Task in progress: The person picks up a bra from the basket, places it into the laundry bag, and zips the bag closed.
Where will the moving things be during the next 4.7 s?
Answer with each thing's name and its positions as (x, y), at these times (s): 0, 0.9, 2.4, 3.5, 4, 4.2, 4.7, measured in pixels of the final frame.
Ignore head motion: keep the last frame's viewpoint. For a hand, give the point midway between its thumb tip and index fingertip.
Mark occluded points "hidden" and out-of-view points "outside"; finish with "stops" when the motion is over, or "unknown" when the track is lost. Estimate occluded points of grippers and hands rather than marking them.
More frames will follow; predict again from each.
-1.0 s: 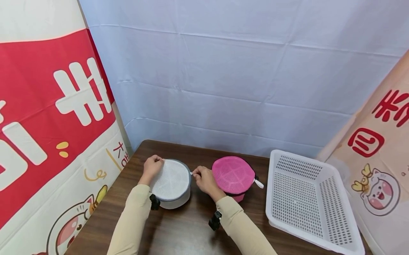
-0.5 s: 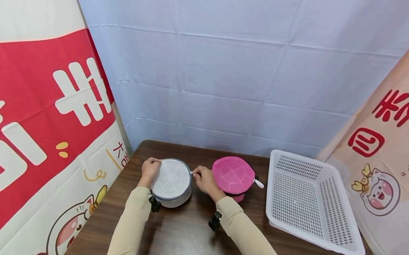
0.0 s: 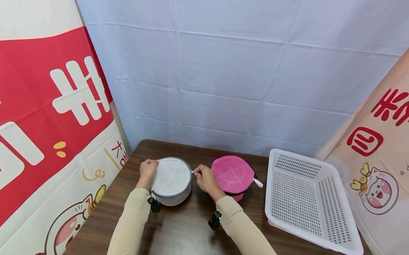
left hand: (162, 162) (160, 164) (157, 166) (165, 160) (172, 157) (175, 156) (181, 157)

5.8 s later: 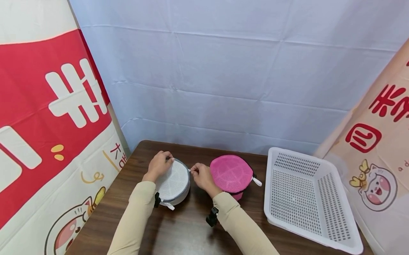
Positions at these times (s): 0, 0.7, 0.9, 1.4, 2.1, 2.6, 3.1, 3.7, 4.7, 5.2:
left hand: (178, 159) (174, 161) (171, 161) (166, 162) (162, 163) (162, 164) (163, 163) (168, 160) (182, 162) (181, 163)

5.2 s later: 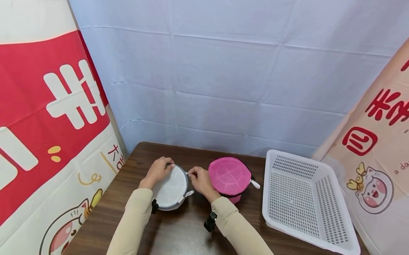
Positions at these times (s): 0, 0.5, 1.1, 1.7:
left hand: (179, 165) (178, 165) (172, 160) (167, 160)

